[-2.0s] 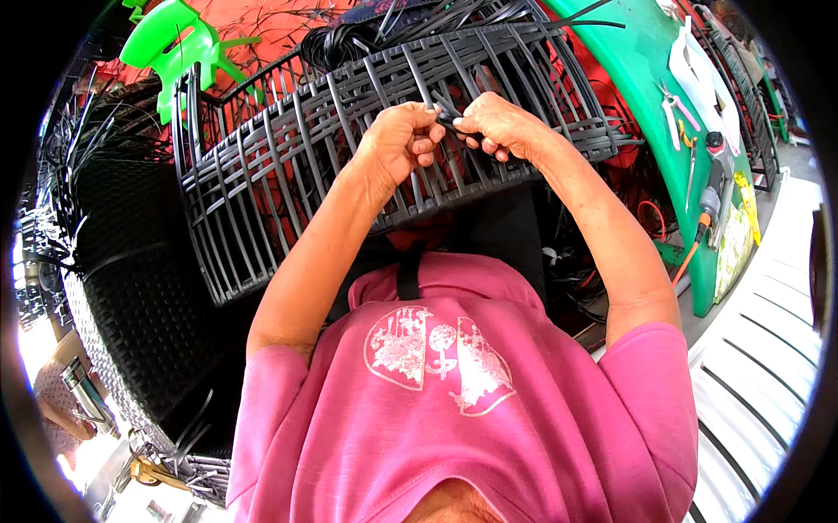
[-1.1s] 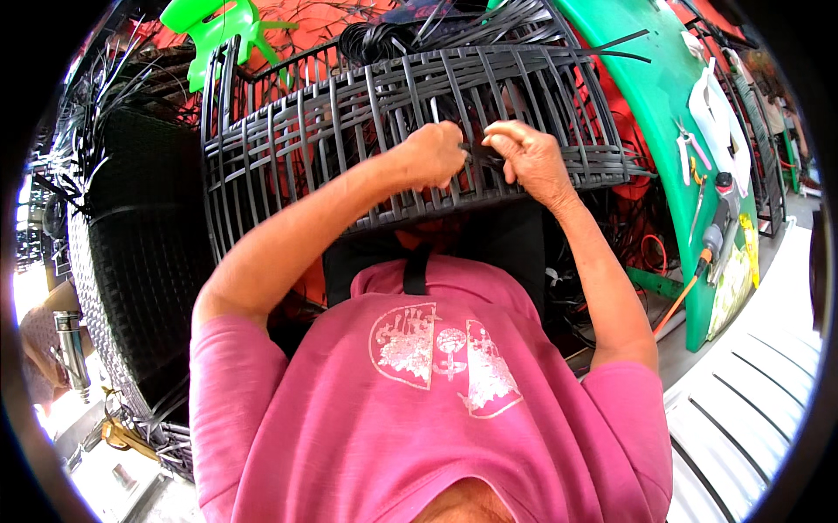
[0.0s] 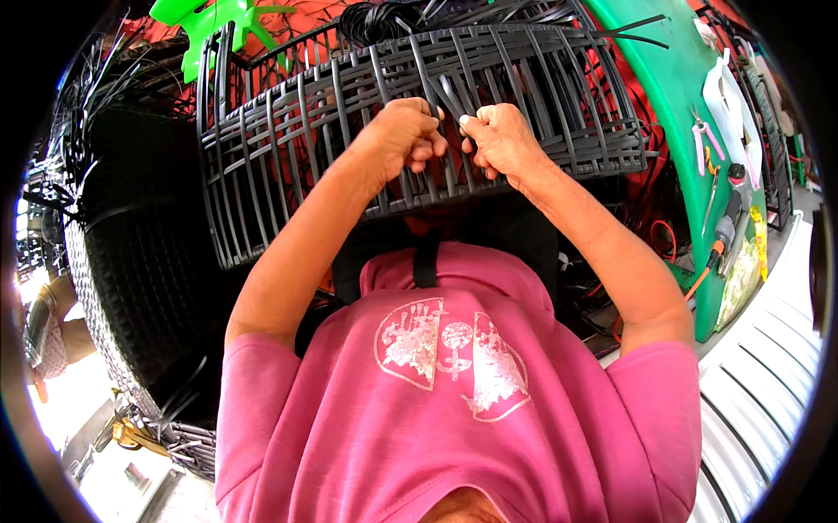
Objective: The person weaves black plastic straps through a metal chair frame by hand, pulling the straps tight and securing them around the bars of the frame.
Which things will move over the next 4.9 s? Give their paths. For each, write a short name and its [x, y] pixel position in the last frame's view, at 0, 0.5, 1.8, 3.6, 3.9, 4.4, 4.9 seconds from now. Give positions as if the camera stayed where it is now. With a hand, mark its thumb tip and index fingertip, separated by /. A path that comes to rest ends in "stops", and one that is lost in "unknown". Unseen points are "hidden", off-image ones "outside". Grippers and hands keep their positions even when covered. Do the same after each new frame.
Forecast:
bunch of black plastic straps: [452, 105] [444, 118] [437, 137] [401, 132] [402, 138] [400, 139] [405, 152]
left hand: [436, 119]/[443, 118] [426, 121]/[448, 105] [415, 153]/[413, 144] [384, 138]/[406, 119] [384, 136]/[405, 120] [393, 146]/[407, 142] [398, 160]/[391, 168]
right hand: [459, 116]/[468, 140] [460, 143]/[465, 150] [450, 134]/[449, 137] [419, 140]/[431, 151] [411, 134]/[431, 149] [419, 149]/[433, 149] [412, 161]/[419, 158]

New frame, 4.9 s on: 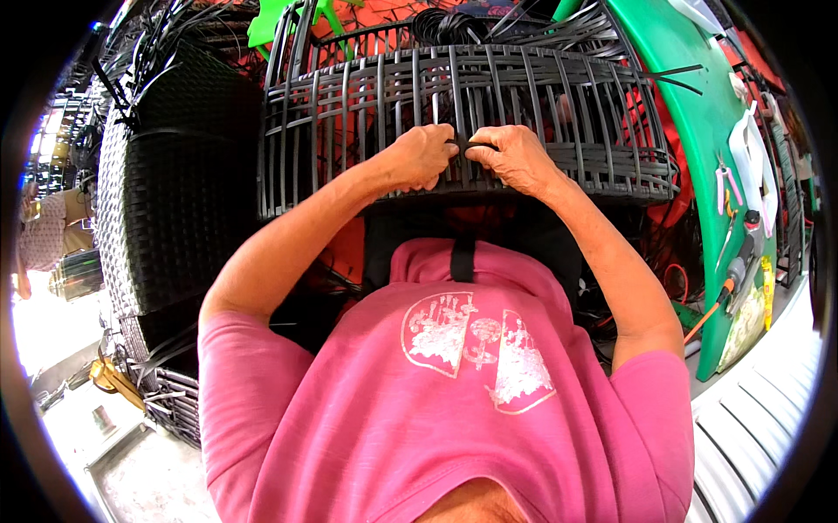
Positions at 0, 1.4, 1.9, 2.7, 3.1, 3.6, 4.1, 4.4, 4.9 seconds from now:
bunch of black plastic straps: [465, 144] [438, 125] [424, 139] [369, 143] [400, 117] [401, 127] [401, 130] [392, 145] [385, 145]
left hand: [457, 149]/[449, 157] [415, 126]/[425, 123] [414, 139]/[419, 145] [346, 141]/[343, 113] [365, 130]/[361, 132] [387, 134]/[376, 138] [380, 132]/[374, 132] [379, 133]/[383, 132] [380, 146]/[379, 144]
right hand: [471, 152]/[475, 153] [438, 135]/[437, 150] [429, 150]/[432, 163] [387, 159]/[403, 173] [405, 136]/[408, 153] [406, 146]/[407, 162] [406, 148]/[406, 163] [397, 162]/[401, 175] [389, 157]/[399, 170]

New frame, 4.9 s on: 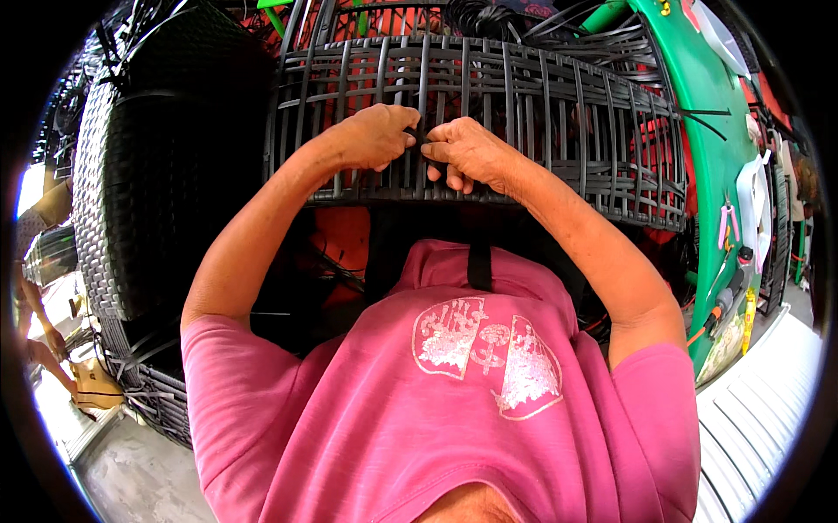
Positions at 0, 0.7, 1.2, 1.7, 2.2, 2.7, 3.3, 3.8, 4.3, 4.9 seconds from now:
bunch of black plastic straps: [419, 135] [385, 182] [364, 143] [374, 131] [380, 121] [388, 111] [387, 135] [353, 139] [273, 184] [374, 101]
left hand: [412, 135]/[410, 132] [367, 189]/[359, 186] [323, 147]/[322, 112] [355, 121]/[364, 116] [375, 139]/[381, 136] [369, 134]/[381, 122] [371, 137]/[375, 127] [362, 159]/[369, 143] [297, 178]/[300, 164] [312, 166]/[299, 142]
right hand: [425, 150]/[433, 165] [403, 183]/[394, 164] [390, 166]/[405, 178] [388, 148]/[395, 162] [386, 151]/[397, 158] [401, 141]/[405, 157] [395, 153]/[411, 155] [399, 158]/[397, 134] [334, 177]/[334, 160] [361, 103]/[363, 118]

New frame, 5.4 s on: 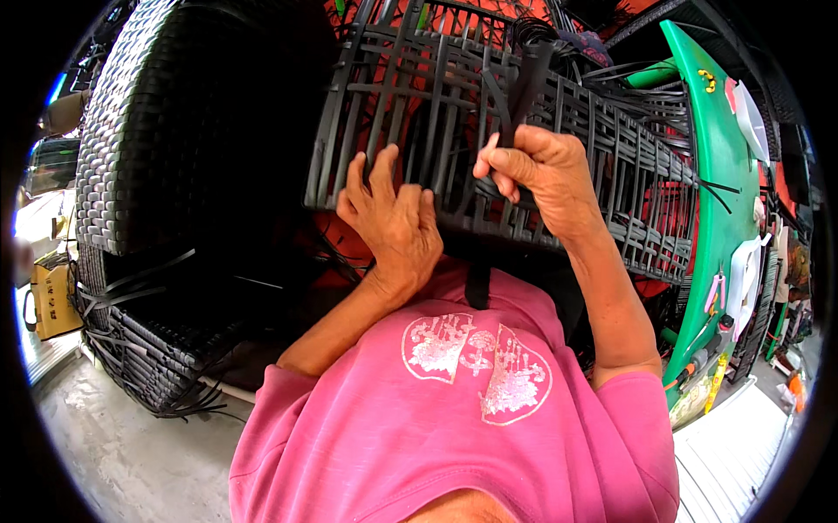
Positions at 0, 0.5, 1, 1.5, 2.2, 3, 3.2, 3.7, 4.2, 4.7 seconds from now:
bunch of black plastic straps: [508, 118] [517, 139] [421, 155] [453, 130] [427, 143] [372, 185] [364, 166] [354, 182] [322, 200] [364, 103]
left hand: [428, 192]/[416, 193] [417, 198]/[409, 173] [429, 151]/[421, 117] [427, 128]/[435, 142] [416, 141]/[444, 134] [402, 223]/[399, 175] [370, 207]/[372, 176] [354, 161]/[335, 134] [336, 146]/[324, 129] [333, 135]/[330, 84]
right hand: [491, 147]/[487, 162] [484, 165]/[482, 153] [428, 187]/[434, 185] [441, 147]/[443, 171] [426, 166]/[426, 165] [391, 189]/[372, 156] [385, 185]/[378, 177] [380, 198]/[390, 185] [349, 206]/[358, 187] [368, 128]/[366, 141]

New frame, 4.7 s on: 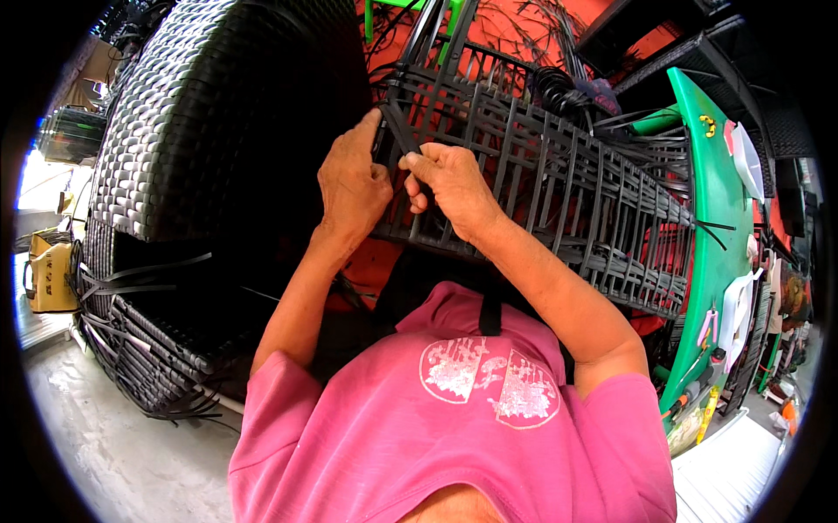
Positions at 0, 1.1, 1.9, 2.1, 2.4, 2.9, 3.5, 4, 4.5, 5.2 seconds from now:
bunch of black plastic straps: [402, 135] [413, 168] [376, 192] [364, 231] [358, 240] stops
left hand: [366, 162]/[371, 111] [344, 127]/[353, 139] [357, 163]/[363, 155] [363, 165]/[368, 159] [384, 178]/[380, 154] [399, 179]/[393, 143] [396, 180]/[390, 140] [395, 178]/[390, 141] stops
right hand: [404, 159]/[400, 171] [379, 152]/[385, 165] [392, 227]/[406, 230] [388, 249]/[399, 242] [383, 253]/[392, 240] stops

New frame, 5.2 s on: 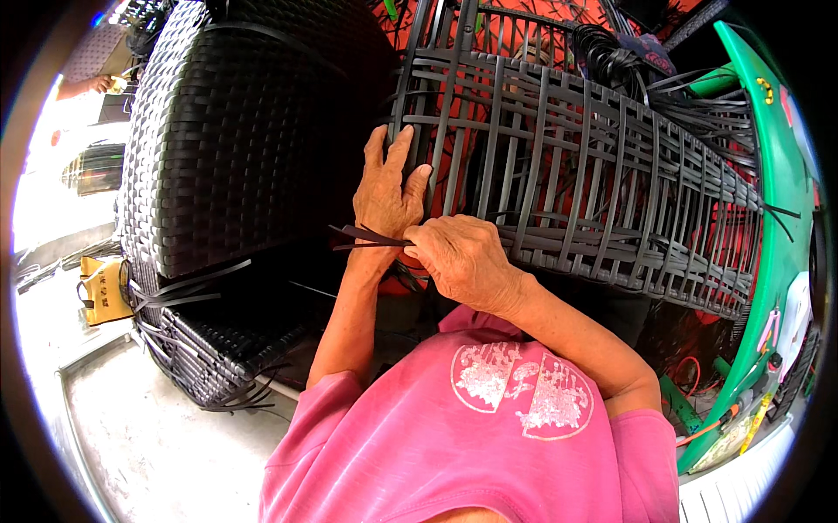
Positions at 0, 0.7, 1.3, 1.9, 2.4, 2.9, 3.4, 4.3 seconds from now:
bunch of black plastic straps: [380, 239] [379, 239] [468, 147] [439, 206] [408, 261] [483, 161] [479, 161] [492, 158]
left hand: [428, 164]/[407, 130] [424, 170]/[407, 129] [368, 157]/[376, 137] [406, 194]/[407, 178] [430, 202]/[424, 188] [396, 198]/[403, 181] [402, 204]/[403, 176] [417, 214]/[415, 184]
right hand: [410, 249]/[420, 239] [410, 247]/[419, 238] [475, 173]/[457, 191] [452, 235]/[455, 234] [430, 264]/[437, 250] [488, 187]/[471, 205] [487, 193]/[474, 213] [499, 180]/[480, 197]

